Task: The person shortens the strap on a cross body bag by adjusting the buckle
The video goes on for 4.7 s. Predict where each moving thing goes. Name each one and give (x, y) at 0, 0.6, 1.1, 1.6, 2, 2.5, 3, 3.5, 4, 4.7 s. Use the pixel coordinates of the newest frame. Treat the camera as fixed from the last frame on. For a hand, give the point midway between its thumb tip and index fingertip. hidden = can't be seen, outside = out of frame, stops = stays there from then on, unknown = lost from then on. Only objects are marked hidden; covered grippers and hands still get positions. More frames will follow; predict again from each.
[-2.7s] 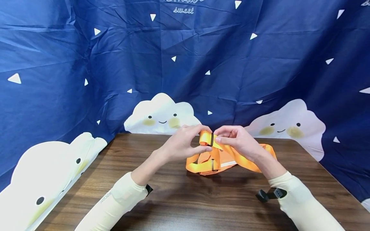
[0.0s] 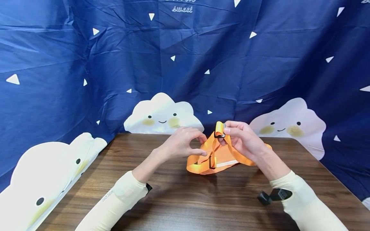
left hand: (210, 149) (205, 144) (212, 145) (208, 142) (210, 146) (206, 141) (209, 144) (208, 140) (208, 143) (207, 144)
right hand: (227, 133) (228, 131) (214, 145) (215, 142) (212, 144) (214, 139) (213, 141) (217, 140) (215, 142) (213, 142)

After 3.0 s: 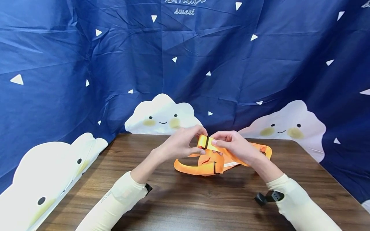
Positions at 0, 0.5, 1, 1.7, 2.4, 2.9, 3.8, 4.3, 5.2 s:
right hand: (214, 142) (218, 142) (216, 143) (214, 143) (215, 147) (218, 142) (221, 137) (220, 142) (220, 144)

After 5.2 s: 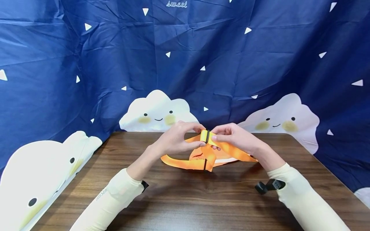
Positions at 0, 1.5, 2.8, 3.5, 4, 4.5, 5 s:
right hand: (215, 139) (219, 141) (218, 135) (225, 122) (220, 129) (215, 138) (213, 140)

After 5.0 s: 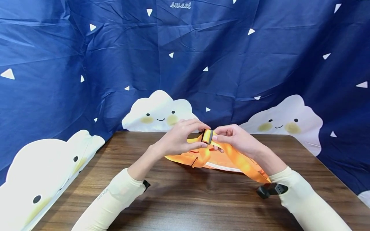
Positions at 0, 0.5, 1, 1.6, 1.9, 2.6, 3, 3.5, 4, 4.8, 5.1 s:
right hand: (216, 140) (220, 139) (216, 140) (222, 141) (221, 142) (224, 141) (224, 141) (219, 143) (217, 140) (227, 127) (229, 126)

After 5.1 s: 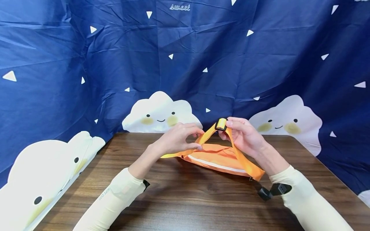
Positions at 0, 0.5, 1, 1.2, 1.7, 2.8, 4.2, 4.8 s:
right hand: (228, 126) (215, 139) (218, 138) (216, 139) (216, 138) (218, 139) (215, 141) (213, 142)

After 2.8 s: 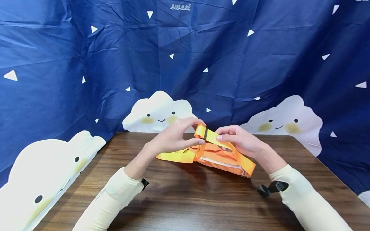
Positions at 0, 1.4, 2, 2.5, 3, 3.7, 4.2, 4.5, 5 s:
right hand: (218, 139) (215, 141) (213, 142) (217, 138) (225, 130) (220, 136) (221, 141) (220, 142) (218, 143)

